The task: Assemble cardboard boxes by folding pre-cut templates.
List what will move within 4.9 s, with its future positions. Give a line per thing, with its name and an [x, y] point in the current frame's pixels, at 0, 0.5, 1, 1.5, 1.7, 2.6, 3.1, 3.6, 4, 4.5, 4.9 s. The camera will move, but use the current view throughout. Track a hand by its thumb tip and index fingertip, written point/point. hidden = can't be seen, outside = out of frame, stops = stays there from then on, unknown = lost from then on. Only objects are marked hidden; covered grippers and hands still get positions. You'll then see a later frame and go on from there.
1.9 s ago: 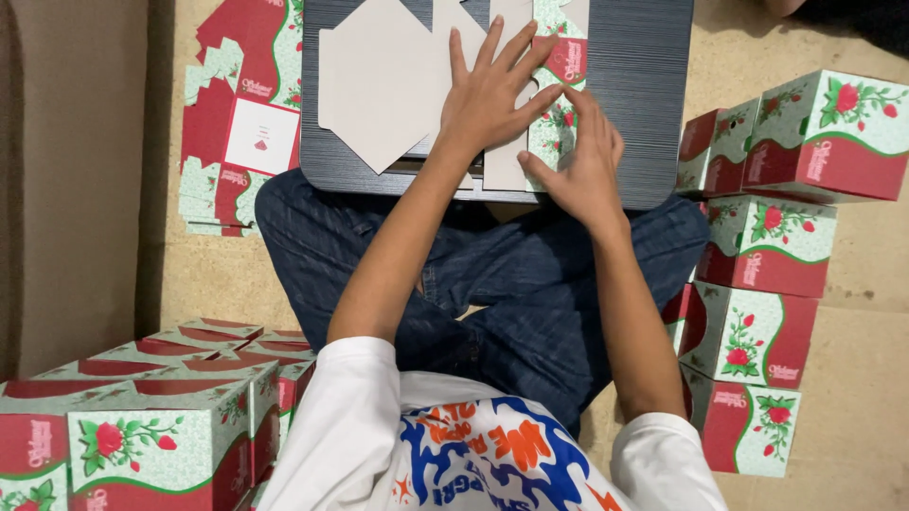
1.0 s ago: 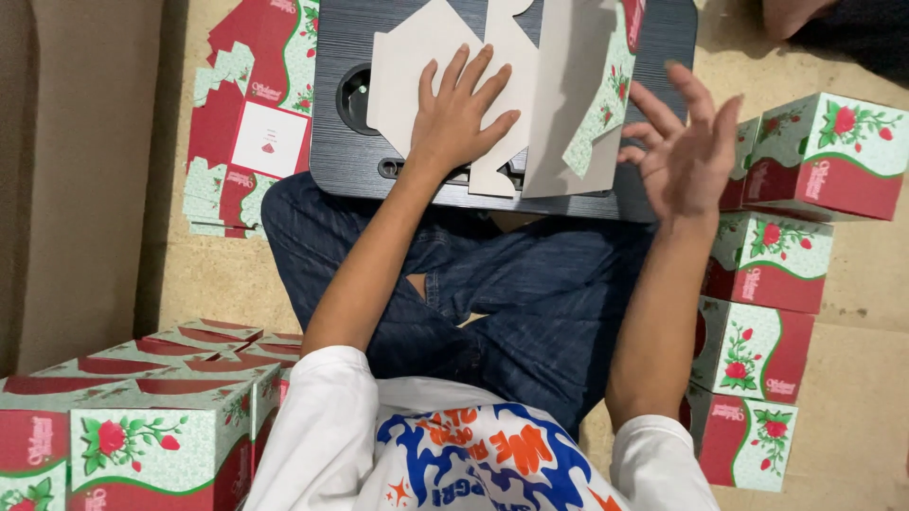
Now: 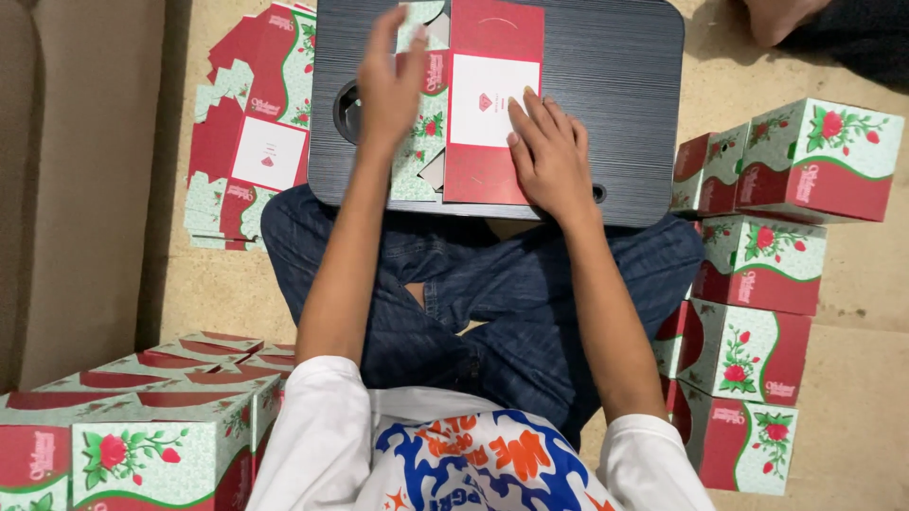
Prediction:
red and green floral cardboard box template: [473, 102] [483, 105] [488, 108] [485, 105] [486, 106] [484, 106] [484, 105] [483, 106] [481, 106] [481, 106] [492, 113]
left hand: [424, 37]/[418, 13] [543, 95]/[544, 59] [546, 94]/[545, 60] [544, 95]/[544, 62] [544, 96]/[544, 62] [541, 94]/[542, 63] [542, 95]/[541, 62] [541, 96]/[544, 58] [538, 96]/[540, 59] [539, 92]/[540, 58] [501, 47]/[516, 30]
right hand: [514, 137]/[511, 103] [563, 100]/[557, 85] [570, 55]/[573, 39] [568, 48]/[564, 21] [566, 51]/[570, 18] [562, 77]/[557, 18] [560, 95]/[549, 28] [563, 114]/[542, 51] [564, 130]/[534, 74] [517, 195]/[525, 124] [503, 207]/[522, 152]

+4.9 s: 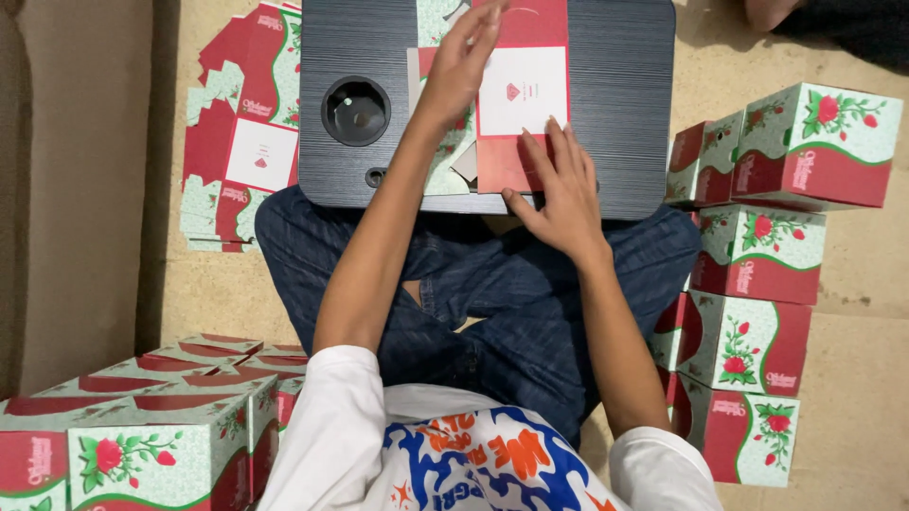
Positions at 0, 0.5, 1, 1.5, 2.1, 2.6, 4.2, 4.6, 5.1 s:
red and green floral cardboard box template: [493, 94] [494, 89] [501, 86] [600, 86] [438, 94] [444, 84] stops
left hand: [500, 24]/[515, 6] [444, 108]/[432, 75] [444, 63]/[450, 29] [488, 130]/[467, 84] [478, 175]/[465, 130] [514, 84]/[516, 54] [520, 78]/[519, 43] stops
right hand: [506, 191]/[525, 134] [505, 186]/[528, 134] [513, 183]/[547, 126] [651, 167]/[640, 129] [489, 151]/[487, 115] [488, 156]/[482, 134] unknown

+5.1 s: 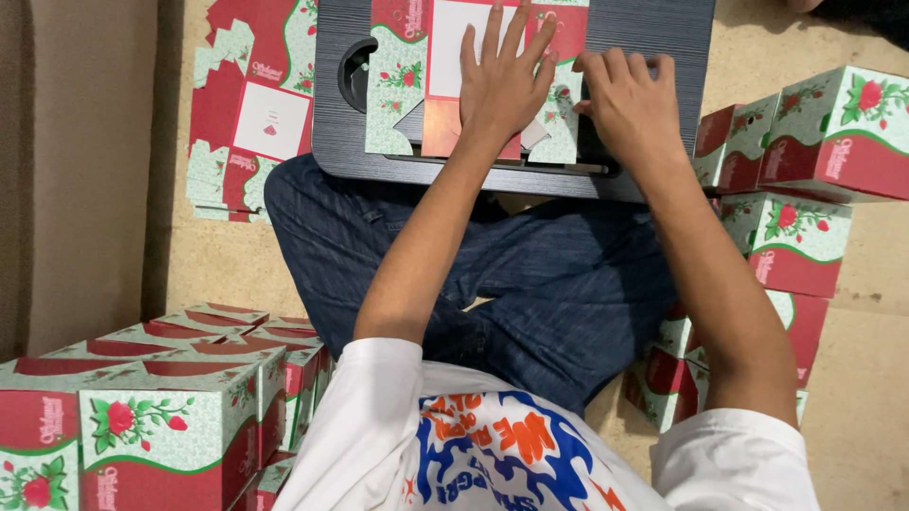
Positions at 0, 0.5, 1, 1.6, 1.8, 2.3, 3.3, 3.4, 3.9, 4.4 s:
red and green floral cardboard box template: [476, 62] [481, 64] [489, 64] [572, 83] [546, 84] [531, 67] [531, 74] stops
left hand: [553, 55]/[554, 15] [544, 50]/[547, 16] [426, 99]/[393, 67] [572, 78]/[567, 56] [556, 94]/[543, 58] [526, 70]/[523, 39] [540, 84]/[552, 57] stops
right hand: [581, 105]/[588, 64] [551, 131]/[574, 82] [558, 127]/[575, 80] [547, 153]/[566, 127] [552, 151]/[569, 110] [584, 130]/[598, 119] [548, 121]/[540, 98] [554, 118]/[544, 97] [583, 108]/[572, 93] [625, 94]/[619, 78]

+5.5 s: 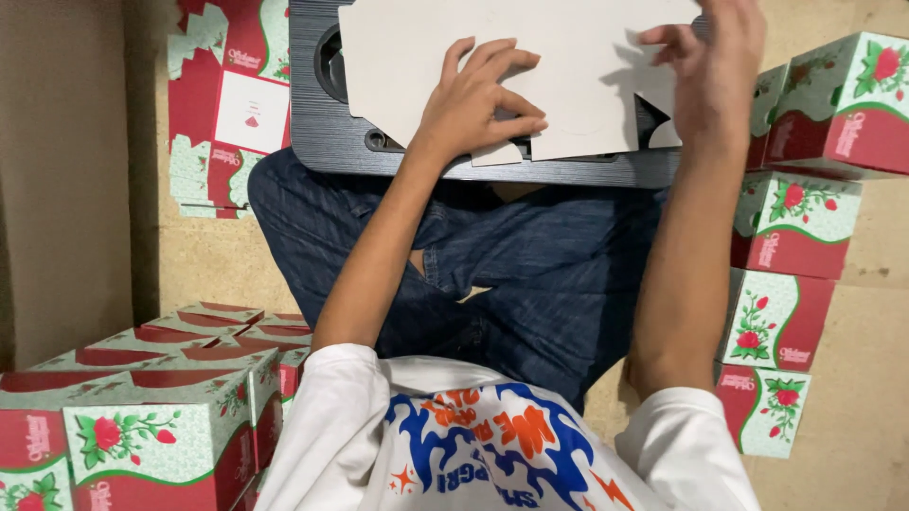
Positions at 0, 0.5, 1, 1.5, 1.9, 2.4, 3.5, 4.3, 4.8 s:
left hand: [546, 121]/[538, 123] [543, 121]/[530, 65] [545, 64]/[534, 16] [527, 70]/[528, 23] [539, 62]/[530, 18] [546, 62]/[528, 18] [543, 61]/[536, 8] [488, 29]/[449, 1] outside/[481, 12]
right hand: outside outside [623, 59]/[590, 27] [537, 40]/[523, 23] [548, 44]/[530, 19] [595, 30]/[574, 9] [674, 5]/[647, 5] [584, 28]/outside [585, 28]/outside

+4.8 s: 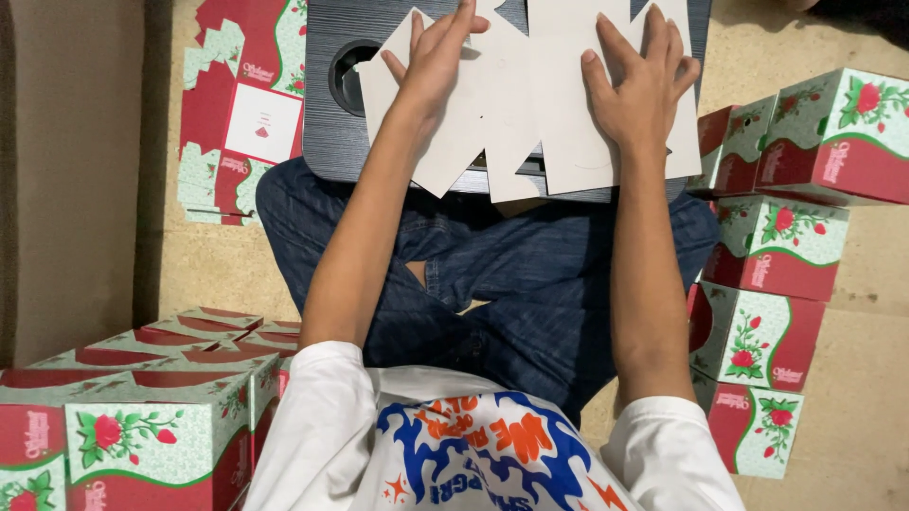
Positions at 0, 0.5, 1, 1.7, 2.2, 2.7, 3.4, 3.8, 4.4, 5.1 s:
red and green floral cardboard box template: [531, 94] [531, 93] [534, 90] [533, 93] [531, 93] [531, 92] [535, 84] [533, 81] [537, 68] [543, 63]
left hand: [469, 1]/[492, 36] [478, 45]/[486, 54] [478, 95]/[486, 62] [504, 104]/[486, 52] [472, 58]/[455, 62] [482, 72]/[474, 27] [484, 68]/[499, 44] [498, 84]/[502, 61] [500, 69]/[503, 50] [505, 64]/[508, 38]
right hand: [589, 54]/[599, 21] [592, 53]/[605, 21] [484, 84]/[483, 51] [540, 8]/[493, 39] [548, 93]/[534, 101] [505, 201]/[493, 173] [504, 114]/[508, 87] [479, 167]/[478, 146] [499, 147]/[494, 131] [541, 111]/[530, 117]

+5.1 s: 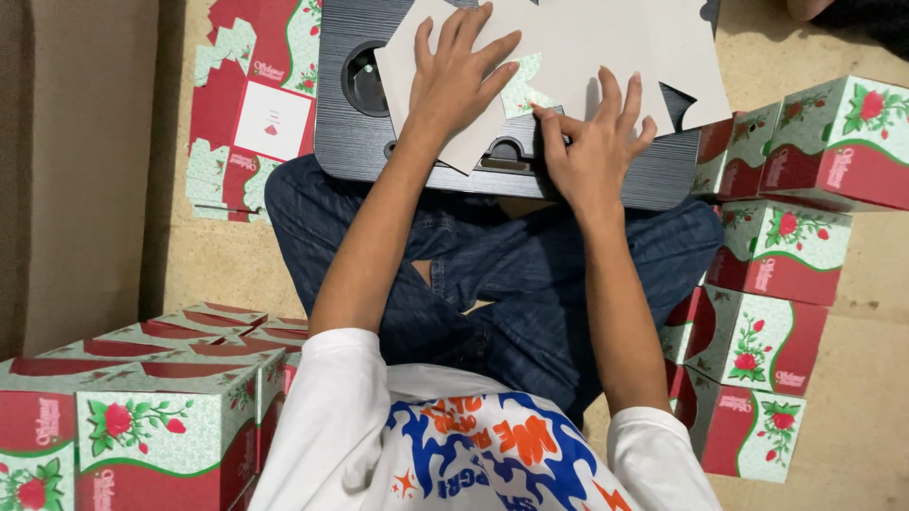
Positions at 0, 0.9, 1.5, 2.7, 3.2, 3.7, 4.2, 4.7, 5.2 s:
red and green floral cardboard box template: [551, 62] [552, 65] [556, 68] [584, 46] [590, 46] [581, 36] [576, 34] stops
left hand: [513, 63]/[517, 37] [502, 44]/[506, 37] [541, 128]/[525, 53] [515, 137]/[505, 101] [484, 90]/[498, 82] [503, 102]/[523, 82] [506, 103]/[523, 76] stops
right hand: [548, 111]/[537, 117] [572, 108]/[555, 108] [580, 120]/[561, 100] [559, 116]/[587, 86] [560, 117]/[588, 86] [517, 146]/[511, 127] [517, 153]/[500, 129] [520, 131]/[511, 126] [581, 71]/[578, 70]

